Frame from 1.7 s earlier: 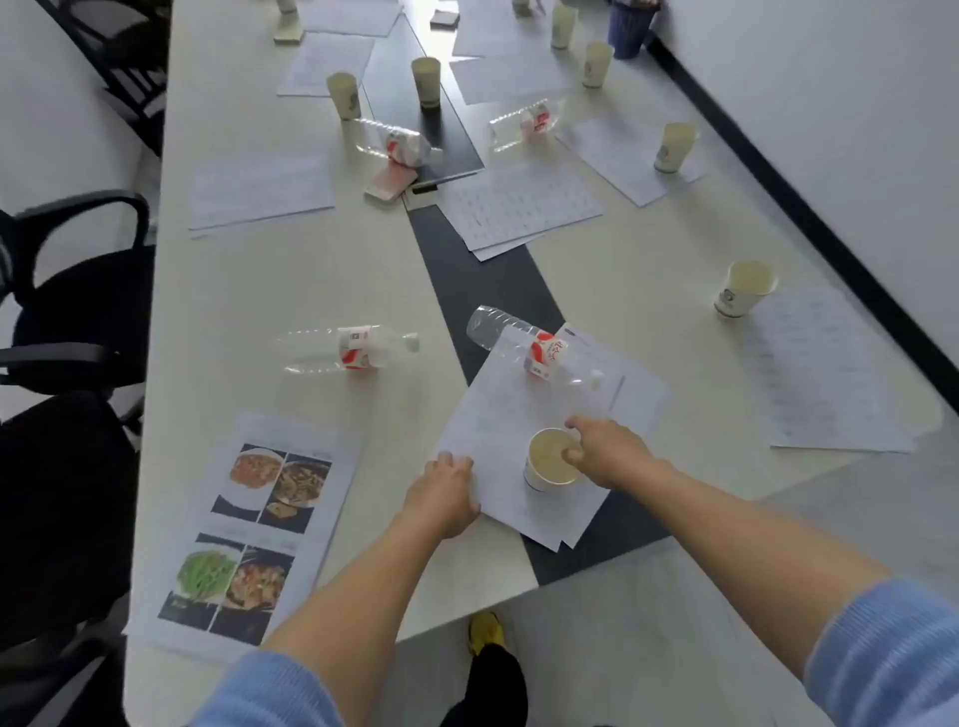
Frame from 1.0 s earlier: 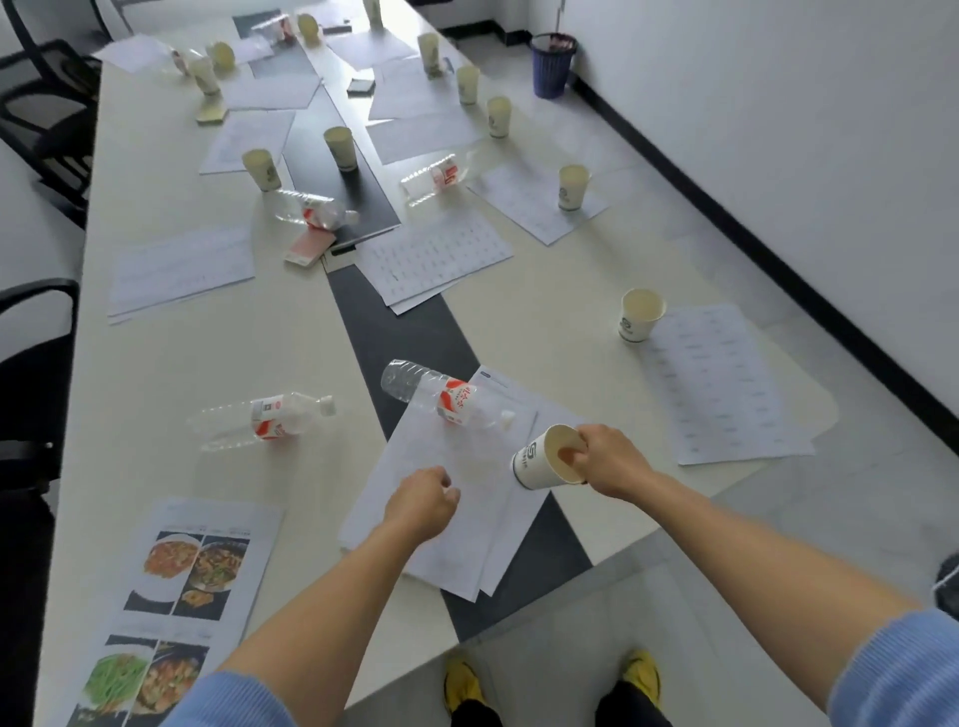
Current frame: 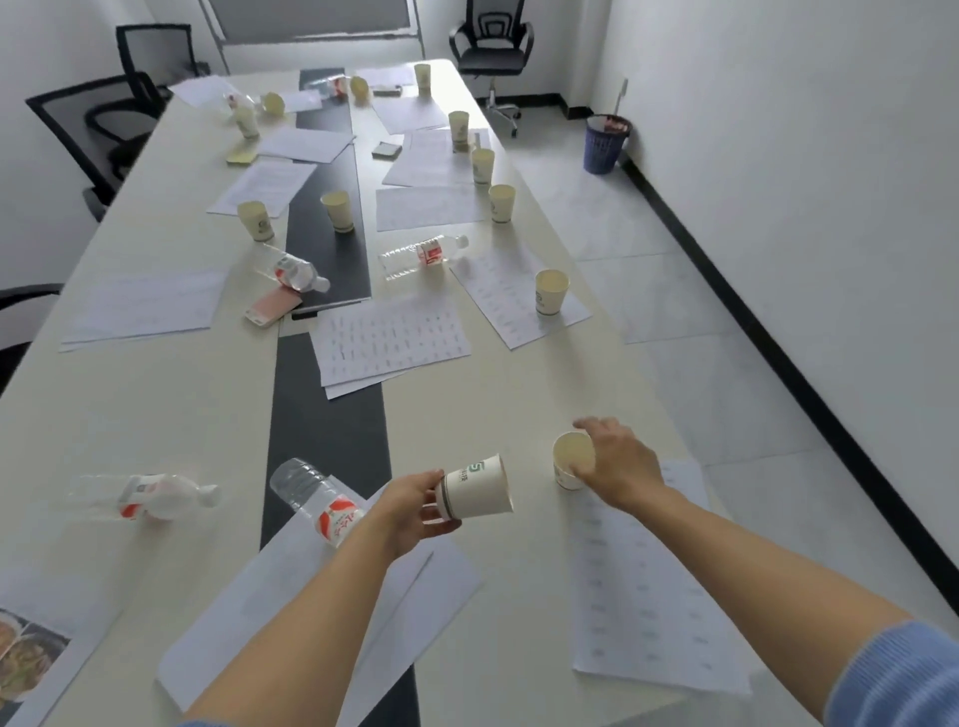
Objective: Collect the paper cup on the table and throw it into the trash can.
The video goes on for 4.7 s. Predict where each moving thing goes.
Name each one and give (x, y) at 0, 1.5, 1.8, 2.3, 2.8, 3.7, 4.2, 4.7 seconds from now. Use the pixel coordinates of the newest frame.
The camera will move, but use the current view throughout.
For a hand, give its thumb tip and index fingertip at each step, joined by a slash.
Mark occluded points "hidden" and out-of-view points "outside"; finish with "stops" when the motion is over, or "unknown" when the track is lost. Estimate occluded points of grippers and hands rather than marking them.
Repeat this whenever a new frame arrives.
white paper cup: (475, 489) (767, 388) (728, 343) (642, 298) (556, 321) (501, 223) (498, 203) (468, 214)
white paper cup: (572, 459) (820, 364) (762, 321) (651, 281) hidden hidden hidden hidden
white paper cup: (551, 291) (551, 291) (551, 291) (551, 291) (551, 291) (509, 187) (504, 179) hidden
left hand: (445, 479)/(454, 488) (735, 382)/(747, 392) (697, 330)/(710, 347) (623, 294)/(638, 302) (544, 325)/(557, 326) (492, 222)/(502, 225) (487, 197)/(496, 206) (452, 208)/(466, 218)
right hand: (572, 464)/(577, 425) (855, 335)/(794, 339) (770, 297)/(736, 304) (660, 248)/(652, 267) (562, 265)/(548, 255) (507, 174)/(529, 169) (506, 172)/(524, 164) (487, 181)/(491, 187)

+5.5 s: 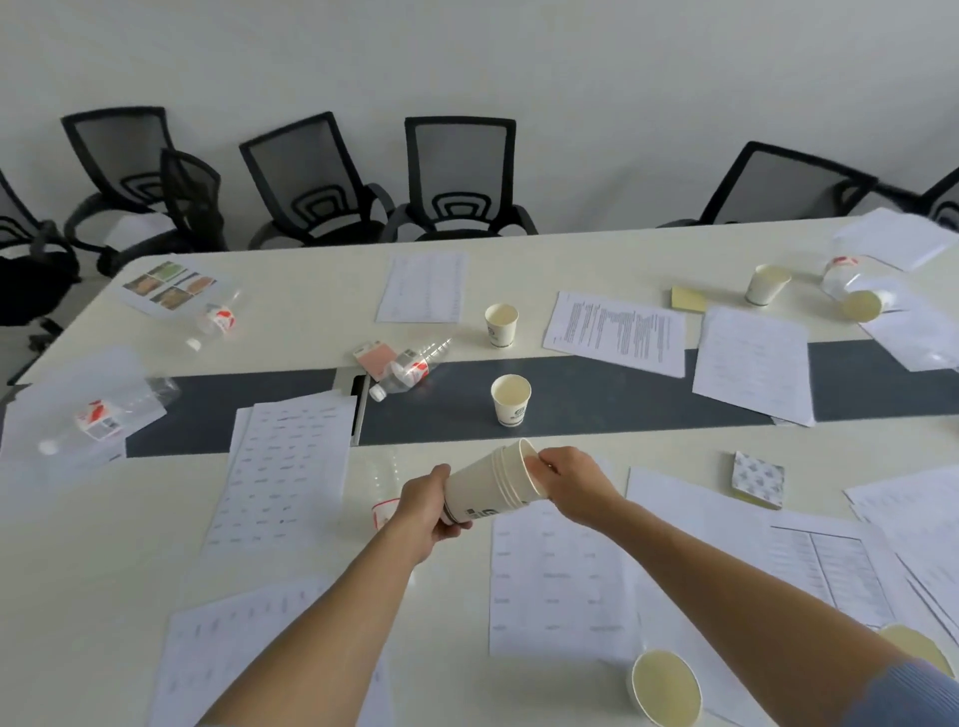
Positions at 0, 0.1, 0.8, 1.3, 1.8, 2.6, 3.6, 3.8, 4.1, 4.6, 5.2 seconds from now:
white paper cup: (477, 489) (478, 478) (441, 457) (438, 446) (451, 427) (436, 432) (465, 504) (473, 545) (477, 600) (469, 716) outside
white paper cup: (511, 400) (511, 400) (511, 400) (500, 400) (484, 412) hidden hidden hidden hidden hidden hidden
white paper cup: (502, 324) (502, 324) (502, 324) (502, 324) (502, 324) (502, 324) (511, 473) (517, 510) hidden hidden hidden
white paper cup: (665, 690) (665, 690) (665, 690) (665, 690) (665, 690) (665, 690) (665, 690) (665, 690) (665, 690) (649, 692) outside
left hand: (448, 476)/(461, 491) (450, 461)/(462, 478) (423, 439)/(422, 457) (419, 431)/(424, 447) (430, 408)/(433, 425) (416, 418)/(421, 431) (445, 491)/(453, 504) (451, 530)/(459, 543) (454, 581)/(463, 598) (443, 683)/(457, 712) (678, 704)/outside
right hand: (532, 456)/(554, 488) (524, 448)/(546, 478) (521, 390)/(530, 394) (526, 389)/(519, 403) (489, 402)/(497, 418) (506, 350)/(507, 345) (546, 491)/(537, 492) (544, 550)/(536, 549) (640, 597)/(647, 559) (687, 707)/(675, 699) outside

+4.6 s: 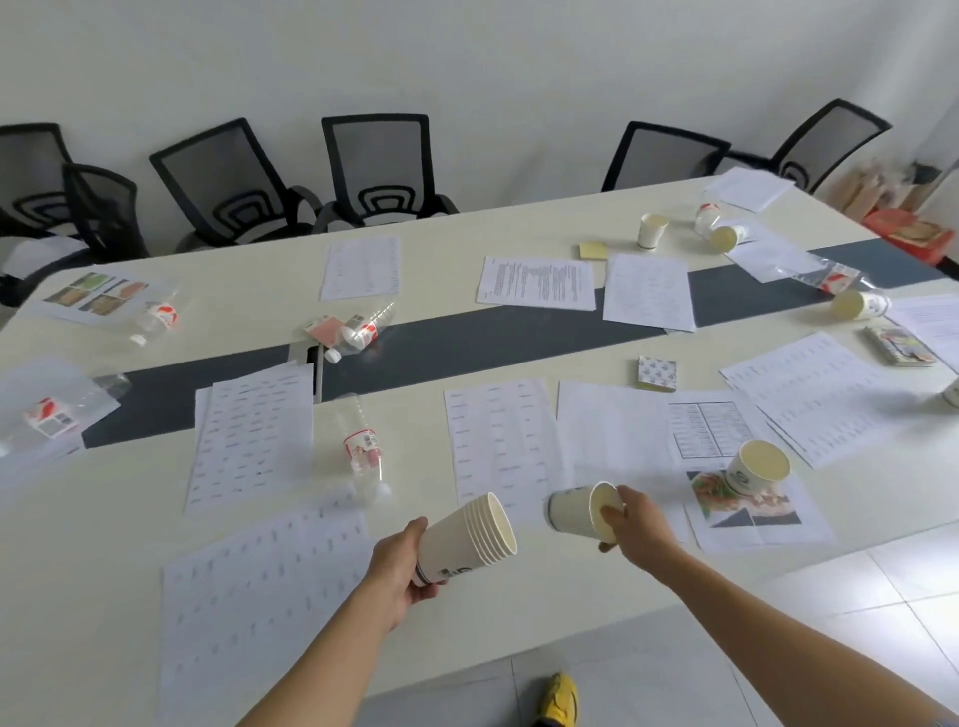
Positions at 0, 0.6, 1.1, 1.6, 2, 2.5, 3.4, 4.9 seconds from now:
white paper cup: (450, 547) (616, 519) (679, 507) (665, 467) (706, 383) (802, 365) (883, 378) (827, 328)
white paper cup: (584, 511) (697, 510) hidden hidden hidden hidden hidden hidden
white paper cup: (757, 468) (757, 468) (752, 455) (747, 442) (791, 337) (858, 357) hidden hidden
white paper cup: (952, 393) (952, 393) (952, 393) (952, 393) (952, 393) (952, 393) (949, 370) hidden
left hand: (426, 528)/(440, 547) (597, 490)/(606, 513) (661, 486)/(667, 505) (644, 448)/(652, 468) (689, 367)/(695, 381) (787, 345)/(789, 361) (867, 361)/(868, 377) (815, 319)/(817, 331)
right hand: (611, 510)/(603, 510) (717, 506)/(719, 529) (767, 462)/(755, 446) (763, 450)/(758, 449) (827, 326)/(814, 347) (902, 332)/(882, 327) outside (870, 297)/(867, 300)

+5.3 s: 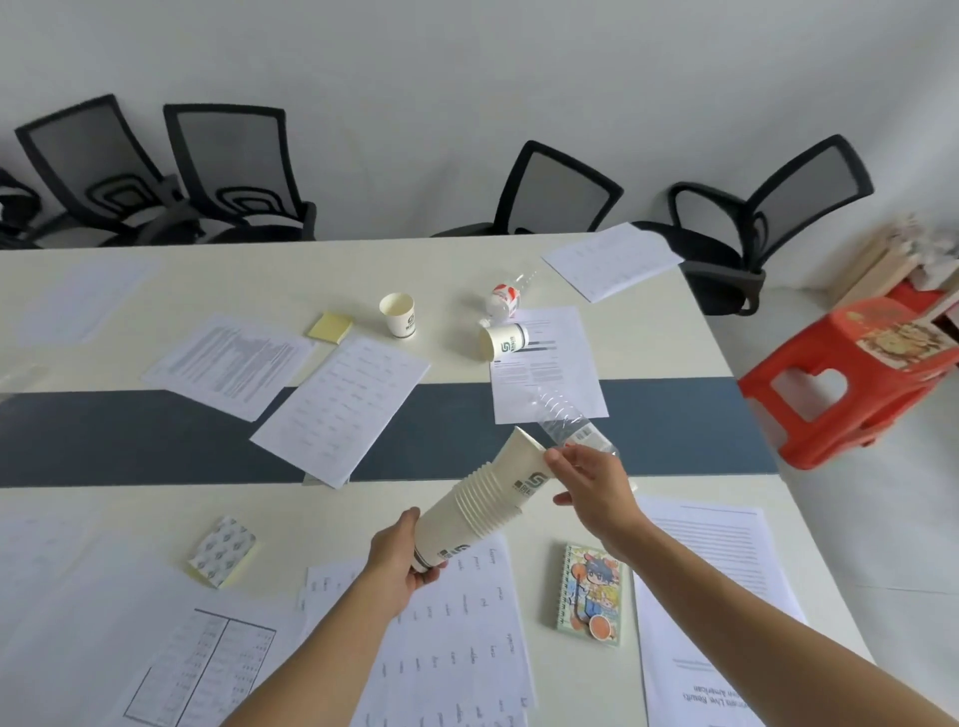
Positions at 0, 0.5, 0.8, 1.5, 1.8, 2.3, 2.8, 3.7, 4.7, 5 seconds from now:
white paper cup: (444, 529) (437, 483) (407, 464) (388, 460) (391, 459) (389, 457) (387, 455) (401, 468) outside hidden
white paper cup: (520, 468) (490, 446) hidden hidden hidden hidden hidden hidden hidden hidden
white paper cup: (503, 340) (503, 340) (503, 340) (489, 333) (442, 344) (433, 407) hidden hidden hidden hidden
white paper cup: (399, 315) (399, 315) (399, 315) (399, 315) (399, 315) (399, 315) (399, 315) (448, 397) hidden hidden
left hand: (420, 522)/(432, 537) (422, 456)/(434, 474) (392, 443)/(401, 457) (374, 447)/(387, 454) (375, 445)/(387, 453) (375, 444)/(387, 453) (372, 445)/(386, 452) (388, 456)/(398, 464) outside outside
right hand: (549, 453)/(542, 466) (500, 441)/(499, 452) (501, 375)/(501, 364) (510, 336)/(502, 332) (462, 351)/(463, 352) (454, 402)/(450, 405) (425, 325)/(413, 326) (466, 398)/(460, 390) outside unknown

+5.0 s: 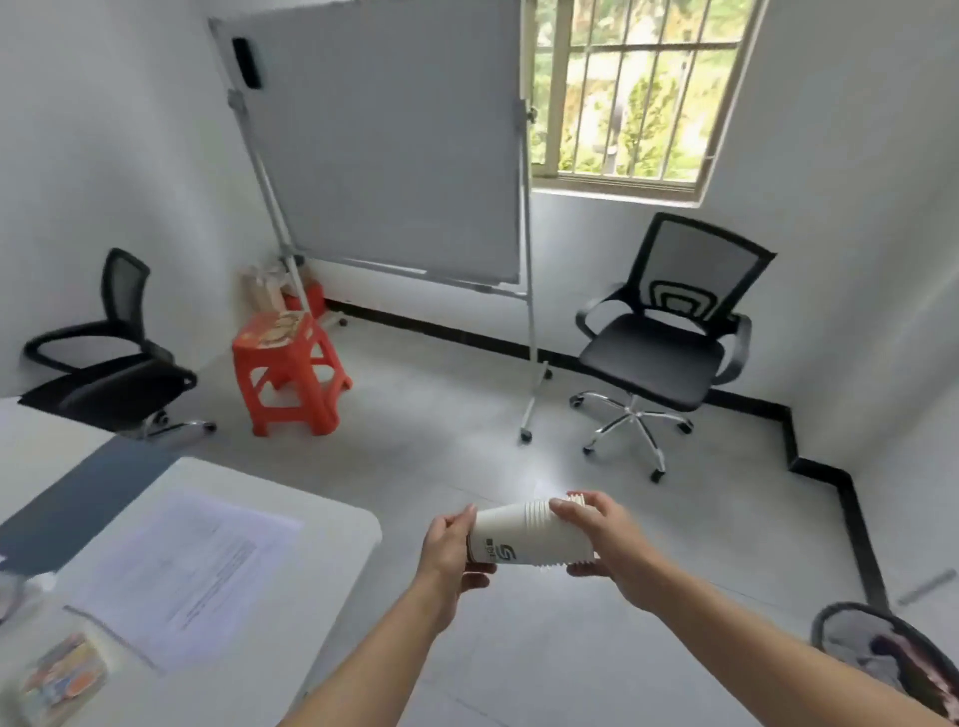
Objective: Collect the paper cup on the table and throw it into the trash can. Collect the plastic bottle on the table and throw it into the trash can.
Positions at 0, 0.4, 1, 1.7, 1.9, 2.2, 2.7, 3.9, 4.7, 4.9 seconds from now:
white paper cup: (509, 535) (755, 499) (947, 502) (903, 647) (871, 669) (862, 659) (950, 590) hidden hidden hidden
left hand: (473, 510)/(474, 529) (708, 482)/(701, 496) (890, 493)/(907, 492) (884, 631)/(887, 634) (864, 656)/(863, 650) (860, 652)/(854, 656) (902, 504)/(904, 509) (509, 371)/(496, 379) outside outside
right hand: (550, 508)/(559, 507) (799, 480)/(796, 492) outside (929, 629)/(928, 646) (896, 657)/(896, 674) (889, 670)/(901, 683) outside/(958, 564) (595, 338)/(568, 316) (120, 421)/(105, 413) (49, 474)/(28, 466)

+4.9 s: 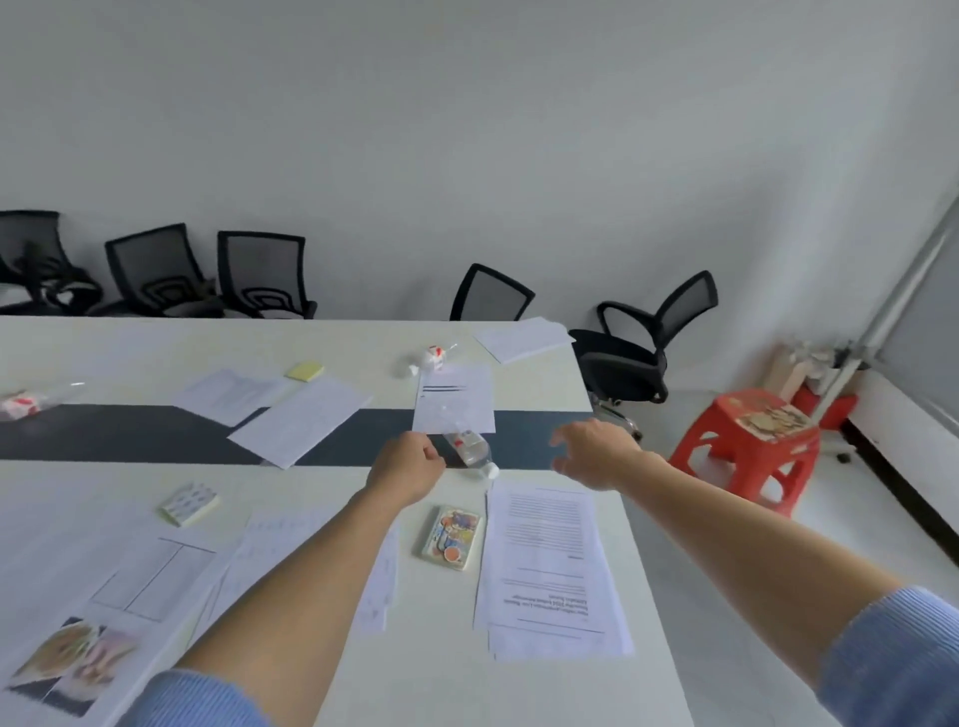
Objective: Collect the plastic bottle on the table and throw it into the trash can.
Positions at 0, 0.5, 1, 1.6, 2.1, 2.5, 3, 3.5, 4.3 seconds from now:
clear plastic bottle with red label: (468, 444) (468, 444) (463, 443) (488, 402) (493, 403) (502, 408) (591, 469) outside hidden
clear plastic bottle with red label: (433, 357) (433, 357) (433, 357) (433, 357) (435, 355) (419, 363) (522, 416) outside hidden
left hand: (437, 458)/(435, 469) (407, 441)/(407, 445) (398, 447)/(398, 447) (410, 375)/(408, 366) (428, 372)/(420, 352) (412, 382)/(400, 363) (502, 440)/(494, 408) outside/(822, 714) unknown
right hand: (554, 457)/(551, 436) (490, 436)/(495, 425) (457, 458)/(475, 430) (475, 409)/(499, 398) (477, 410)/(502, 400) (486, 420)/(509, 419) (571, 493)/(614, 492) outside unknown

